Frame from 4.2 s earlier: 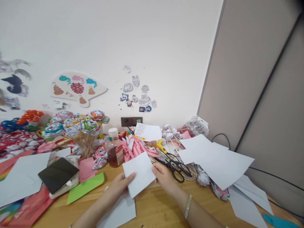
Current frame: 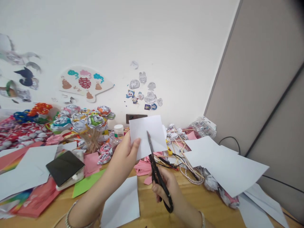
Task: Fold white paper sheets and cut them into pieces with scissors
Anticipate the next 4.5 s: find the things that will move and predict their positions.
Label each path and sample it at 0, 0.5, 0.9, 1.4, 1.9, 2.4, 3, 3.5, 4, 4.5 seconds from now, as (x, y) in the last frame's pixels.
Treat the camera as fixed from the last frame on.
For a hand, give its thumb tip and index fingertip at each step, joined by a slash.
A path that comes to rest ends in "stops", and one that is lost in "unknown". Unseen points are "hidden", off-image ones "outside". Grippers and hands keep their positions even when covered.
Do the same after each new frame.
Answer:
black scissors: (155, 167) (157, 167) (157, 166) (160, 167) (162, 167) (164, 167) (163, 167) (164, 163) (179, 162) (188, 171)
small stack of white paper: (147, 136) (150, 140) (149, 141) (151, 144) (154, 148) (156, 152) (153, 155) (151, 157) (141, 153) (146, 159)
left hand: (142, 138)/(142, 131) (146, 140)/(145, 136) (146, 141)/(146, 137) (149, 144)/(150, 142) (153, 148)/(154, 145) (156, 152)/(156, 150) unknown
right hand: (151, 187)/(150, 178) (156, 179)/(153, 180) (154, 177)/(153, 180) (156, 174)/(155, 179) (158, 170)/(155, 179) (159, 169)/(157, 176) (160, 164)/(155, 175) (159, 166)/(161, 171) (179, 171)/(180, 167) (167, 166)/(164, 161)

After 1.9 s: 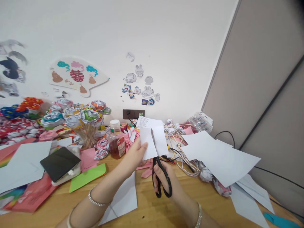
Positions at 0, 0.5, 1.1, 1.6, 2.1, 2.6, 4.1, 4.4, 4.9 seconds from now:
black scissors: (158, 161) (161, 161) (160, 161) (161, 158) (176, 156) (184, 164) stops
small stack of white paper: (151, 143) (153, 147) (150, 149) (148, 151) (138, 148) (143, 154) (161, 163) (162, 171) (161, 174)
right hand: (154, 164)/(152, 172) (156, 163)/(154, 169) (157, 159)/(152, 169) (156, 160)/(158, 165) (176, 164)/(176, 161) (164, 160)/(161, 155) (168, 160)/(167, 155) (167, 159)/(167, 158) (167, 163)/(166, 161)

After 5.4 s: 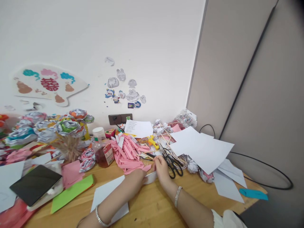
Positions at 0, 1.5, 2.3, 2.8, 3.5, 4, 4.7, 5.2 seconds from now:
black scissors: (170, 161) (170, 161) (170, 161) (170, 161) (162, 159) (139, 168) (143, 173) (144, 175)
small stack of white paper: (151, 177) (140, 169) (138, 170) (79, 182) (99, 149) (111, 161) (124, 164) (126, 163)
left hand: (150, 175)/(145, 179) (144, 153)/(144, 159) (146, 159)/(141, 166) (97, 164)/(92, 161) (108, 136)/(108, 140) (123, 143)/(123, 145) (133, 146)/(132, 151) (134, 147)/(132, 152)
right hand: (155, 159)/(154, 163) (146, 164)/(143, 173) (145, 165)/(144, 180) (142, 167)/(143, 178) (168, 166)/(167, 160) (145, 174)/(137, 177) (139, 192)/(138, 184) (140, 187)/(141, 186)

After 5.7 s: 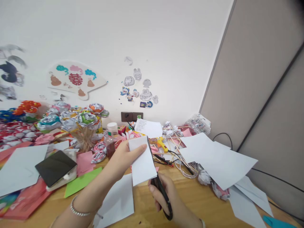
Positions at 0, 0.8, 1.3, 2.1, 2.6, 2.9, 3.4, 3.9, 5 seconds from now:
black scissors: (157, 180) (170, 163) (167, 169) (165, 175) (165, 174) (167, 169) (168, 168) (171, 173) (171, 173)
small stack of white paper: (142, 161) (147, 155) (119, 156) hidden hidden (84, 183) stops
small stack of white paper: (117, 202) (117, 202) (117, 202) (117, 202) (117, 202) (115, 203) (115, 203) (130, 200) (133, 177)
thin white paper scrap: hidden hidden (132, 169) (132, 169) (132, 169) (132, 169) (132, 169) (148, 156) hidden
left hand: (148, 146)/(147, 149) (142, 139)/(145, 138) (133, 142)/(129, 144) unknown
right hand: (147, 185)/(150, 186) (166, 166)/(167, 169) (169, 175)/(167, 172) (166, 181)/(162, 170) (167, 180)/(162, 170) (175, 181)/(172, 174) (180, 178)/(174, 168) (146, 156)/(146, 167) (146, 181)/(141, 169)

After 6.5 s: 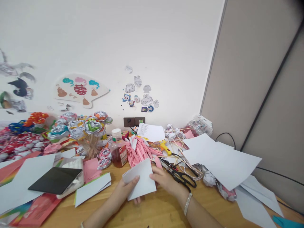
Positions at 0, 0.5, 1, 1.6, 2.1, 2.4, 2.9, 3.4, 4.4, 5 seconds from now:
small stack of white paper: (140, 179) (140, 195) (143, 188) (143, 187) (144, 194) (144, 193) (144, 189) (144, 181) (136, 189) (132, 185)
left hand: (141, 175)/(143, 189) (132, 173)/(150, 190) (145, 188)/(149, 188) (146, 184)/(151, 187) (150, 188)/(148, 195) (148, 183)/(147, 190) (147, 181)/(145, 190) (140, 173)/(138, 182) (133, 169)/(128, 178) (133, 167)/(132, 172)

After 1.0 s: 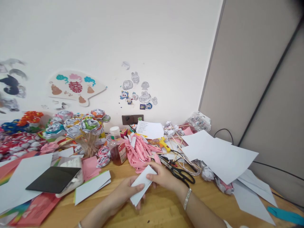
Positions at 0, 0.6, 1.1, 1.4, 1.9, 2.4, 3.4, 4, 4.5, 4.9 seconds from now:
small stack of white paper: (143, 184) (142, 184) (144, 190) (144, 190) (144, 186) (143, 178) (136, 186) (132, 182) (137, 176) (137, 175)
left hand: (145, 185)/(149, 185) (146, 181)/(150, 183) (149, 185)/(148, 191) (148, 179)/(147, 187) (146, 178)/(145, 186) (140, 170)/(138, 179) (132, 167)/(128, 176) (132, 164)/(132, 169) (135, 169)/(133, 169) (133, 166)/(134, 170)
right hand: (146, 176)/(144, 166) (146, 177)/(143, 166) (145, 181)/(145, 182) (145, 176)/(144, 179) (146, 170)/(147, 175) (150, 165)/(151, 170) (141, 180)/(147, 191) (133, 195)/(133, 172) (147, 171)/(141, 175) (147, 170)/(143, 175)

